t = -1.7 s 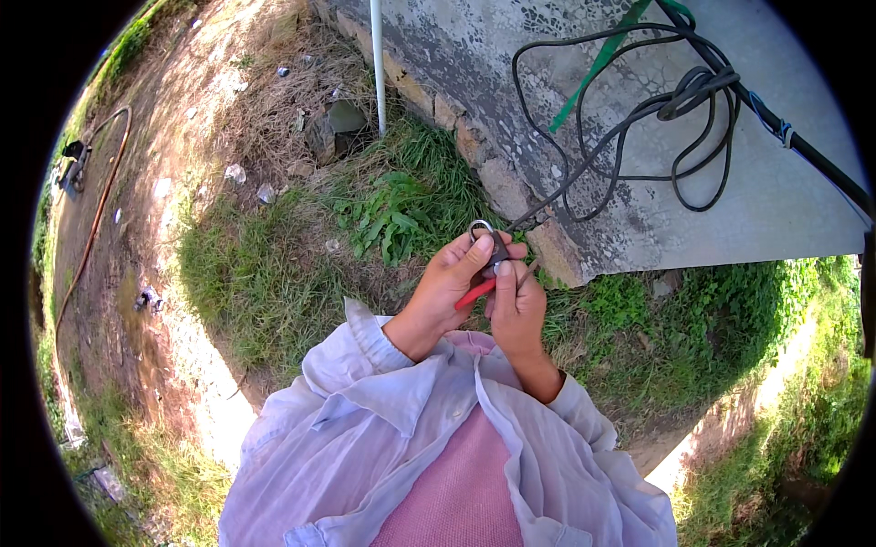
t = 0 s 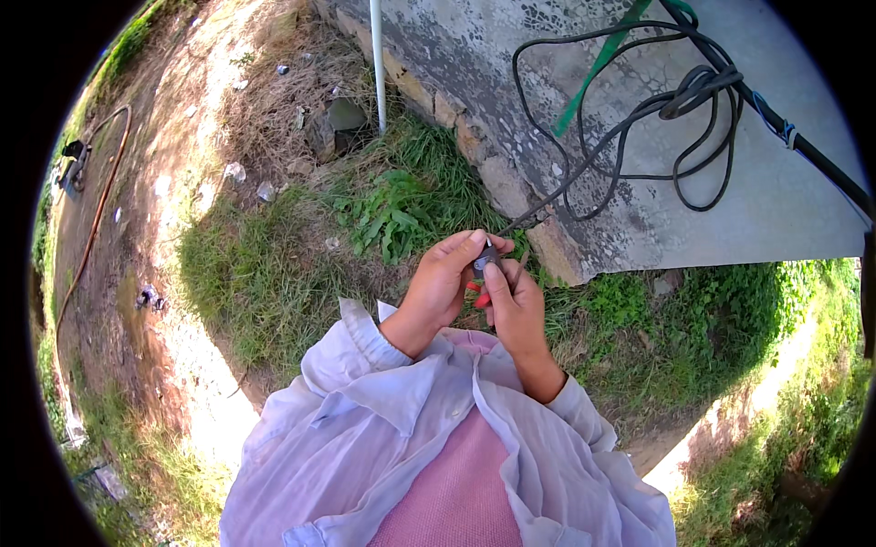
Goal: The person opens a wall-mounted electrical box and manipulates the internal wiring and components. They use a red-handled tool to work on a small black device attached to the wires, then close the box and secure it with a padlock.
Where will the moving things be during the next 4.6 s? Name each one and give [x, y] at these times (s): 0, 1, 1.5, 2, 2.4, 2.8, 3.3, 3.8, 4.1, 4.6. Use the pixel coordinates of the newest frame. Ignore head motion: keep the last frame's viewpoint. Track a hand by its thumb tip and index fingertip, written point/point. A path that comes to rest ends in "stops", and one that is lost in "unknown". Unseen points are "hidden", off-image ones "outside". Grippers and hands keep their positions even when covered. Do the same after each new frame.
small dark padlock: [486, 260] [495, 244] [497, 241] stops
keys on a red ribbon: [483, 291] [492, 280] [489, 276] [494, 278] [496, 279] [492, 277] [494, 276] stops
left hand: [478, 234]/[498, 242] [485, 235]/[505, 239] [484, 230]/[506, 235] stops
right hand: [495, 264]/[483, 276] [511, 262]/[489, 277] [513, 258]/[489, 272] [512, 262]/[502, 272] [517, 258]/[495, 274] [513, 259]/[497, 269] [515, 258]/[494, 273] [520, 255]/[498, 269] stops

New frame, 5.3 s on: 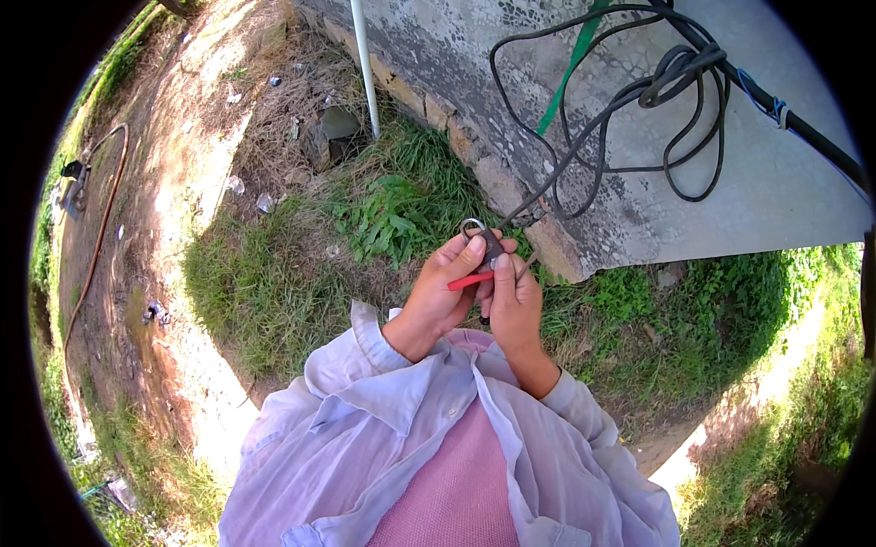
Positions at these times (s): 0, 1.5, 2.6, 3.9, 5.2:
small dark padlock: [487, 245] [476, 246] [468, 251] [475, 252] [479, 243]
keys on a red ribbon: [483, 276] [477, 281] [466, 286] [469, 285] [474, 279]
black-handled screwdriver: [512, 286] [499, 292] hidden [494, 298] [494, 295]
left hand: [474, 236]/[494, 235] [469, 240]/[488, 242] [461, 242]/[481, 246] [471, 236]/[488, 253] [468, 235]/[493, 250]
right hand: [506, 254]/[485, 269] [496, 257]/[474, 273] [486, 264]/[473, 276] [482, 270]/[469, 289] [490, 261]/[469, 274]

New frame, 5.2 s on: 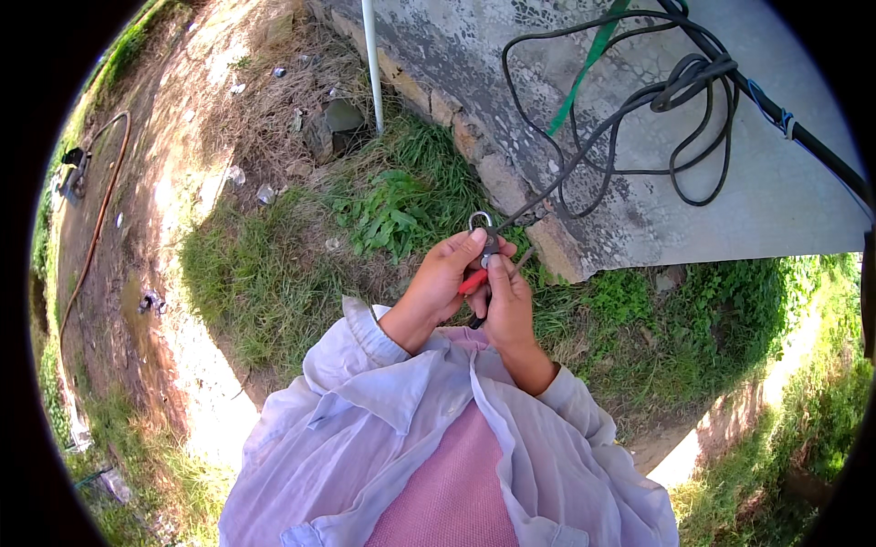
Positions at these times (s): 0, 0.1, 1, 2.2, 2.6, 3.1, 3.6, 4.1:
small dark padlock: [487, 239] [489, 240] [444, 199] [483, 213] [508, 230] [512, 242] stops
keys on a red ribbon: [480, 275] [482, 273] [488, 284] [508, 274] [503, 275] [500, 273] [503, 262] [508, 259]
black-handled screwdriver: [500, 291] [499, 293] [511, 299] [529, 299] [522, 311] [525, 305] stops
left hand: [478, 231]/[501, 247] [477, 230]/[500, 246] [426, 170]/[442, 179] [470, 202]/[495, 208] [497, 219]/[517, 226] [504, 231]/[520, 243] stops
right hand: [498, 257]/[476, 270] [500, 257]/[479, 271] [508, 270]/[488, 288] [523, 264]/[502, 265] [519, 267]/[500, 282] [521, 260]/[503, 278] [523, 258]/[500, 272] [530, 255]/[504, 272]

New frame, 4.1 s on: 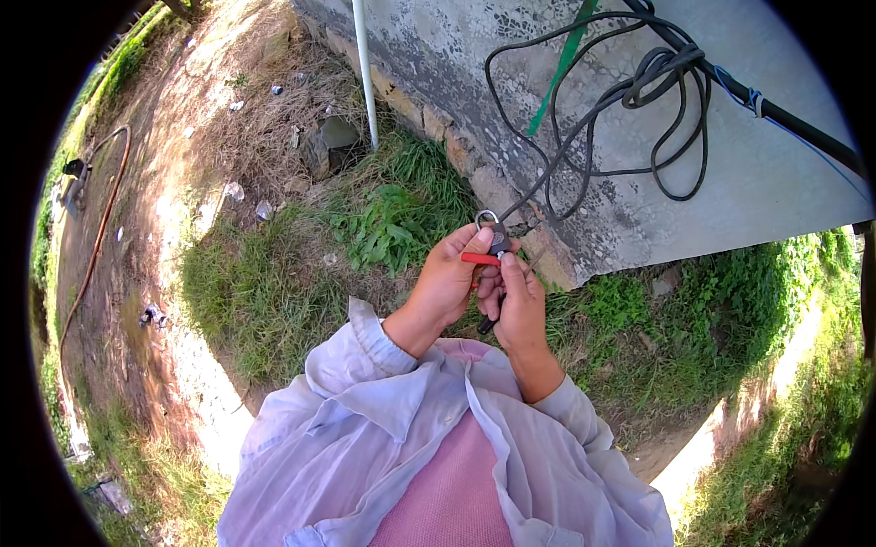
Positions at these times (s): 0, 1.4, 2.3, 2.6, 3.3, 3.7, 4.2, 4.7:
small dark padlock: [497, 237] [528, 191] [414, 173] [395, 202] [355, 220] [360, 223] [362, 223] [473, 161]
keys on a red ribbon: [493, 260] [518, 217] [420, 193] [401, 216] [359, 235] [363, 238] [366, 238] [462, 192]
black-handled screwdriver: [505, 301] [538, 248] [572, 221] outside hidden hidden hidden hidden
left hand: [485, 229]/[502, 237] [515, 182]/[534, 191] [403, 170]/[420, 171] [382, 198]/[398, 198] [345, 220]/[357, 218] [350, 223]/[363, 222] [352, 222]/[367, 220] [457, 155]/[476, 157]
right hand: [513, 255]/[489, 273] [538, 213]/[517, 231] [592, 180]/[573, 176] outside unknown

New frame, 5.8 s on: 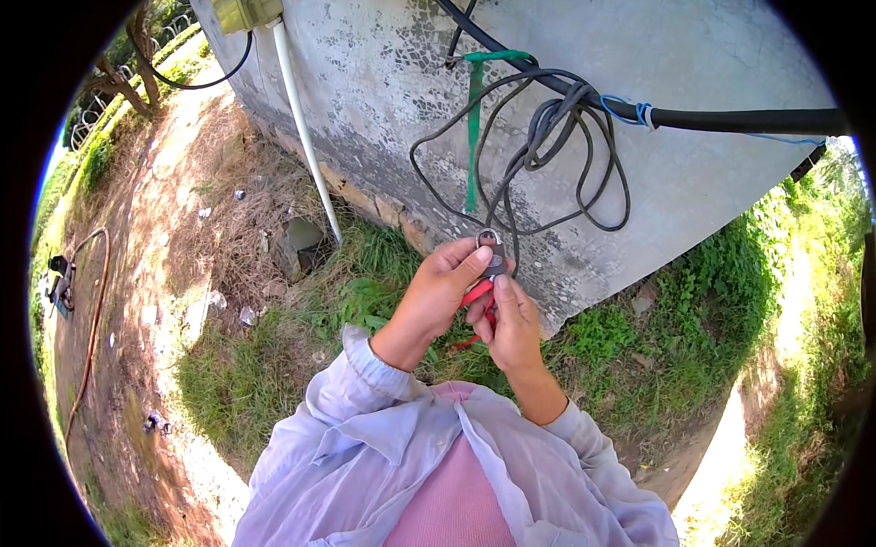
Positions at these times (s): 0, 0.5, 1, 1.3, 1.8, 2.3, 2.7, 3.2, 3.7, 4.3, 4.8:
small dark padlock: [494, 256] [500, 256] [499, 255] [495, 258] [495, 259] [494, 267] [491, 282] [500, 274] [494, 266] [494, 271] [489, 272]
keys on a red ribbon: [486, 286] [493, 287] [490, 284] [487, 288] [488, 290] [487, 302] [483, 322] [487, 319] [491, 306] [494, 309] [483, 308]
left hand: [484, 252]/[501, 254] [488, 251]/[505, 249] [486, 245]/[507, 257] [479, 248]/[502, 258] [480, 248]/[501, 256] [482, 257]/[503, 265] [488, 260]/[506, 280] [497, 257]/[518, 271] [482, 258]/[509, 263] [479, 262]/[507, 267] [476, 267]/[502, 271]
right hand: [506, 278]/[478, 294] [515, 277]/[489, 290] [511, 277]/[482, 290] [511, 280]/[482, 294] [511, 280]/[484, 294] [510, 283]/[479, 293] [493, 291]/[475, 308] [501, 285]/[480, 295] [509, 289]/[482, 300] [510, 291]/[485, 305] [502, 292]/[479, 306]

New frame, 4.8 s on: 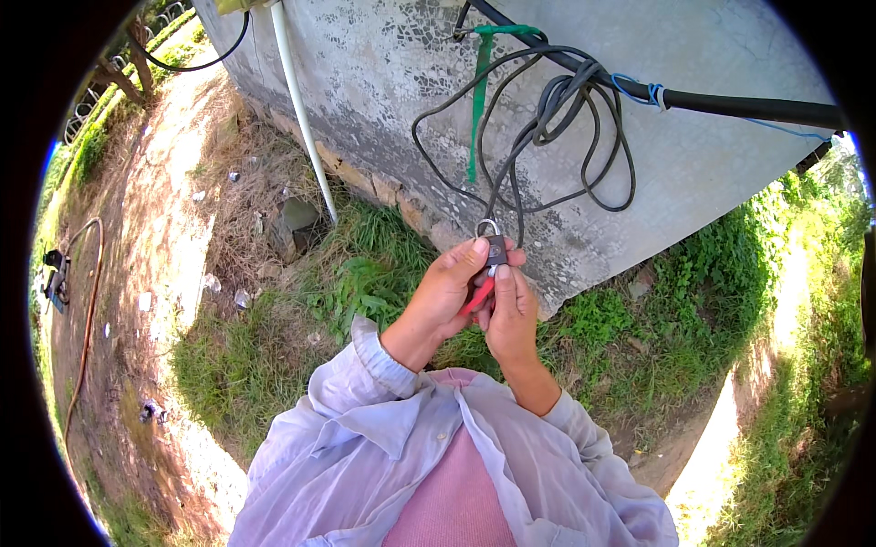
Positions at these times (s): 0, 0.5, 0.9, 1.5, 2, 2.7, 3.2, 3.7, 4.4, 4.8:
small dark padlock: [494, 248] [491, 250] [493, 249] [492, 246] [489, 241] [404, 124] [440, 77] [473, 26] outside outside
keys on a red ribbon: [487, 284] [488, 290] [489, 284] [485, 282] [488, 278] [434, 177] [494, 94] [467, 81] [547, 18] [561, 44]
left hand: [481, 241]/[507, 246] [479, 244]/[505, 247] [481, 244]/[506, 245] [479, 242]/[504, 244] [478, 239]/[503, 238] [389, 122]/[421, 116] [426, 61]/[454, 62] [448, 12]/[491, 17] outside outside
right hand: [507, 269]/[483, 282] [507, 271]/[482, 282] [509, 266]/[484, 275] [507, 263]/[482, 278] [507, 257]/[484, 271] [496, 263]/[491, 253] [618, 99]/[599, 80] [471, 42]/[468, 43] outside [577, 2]/[560, 7]

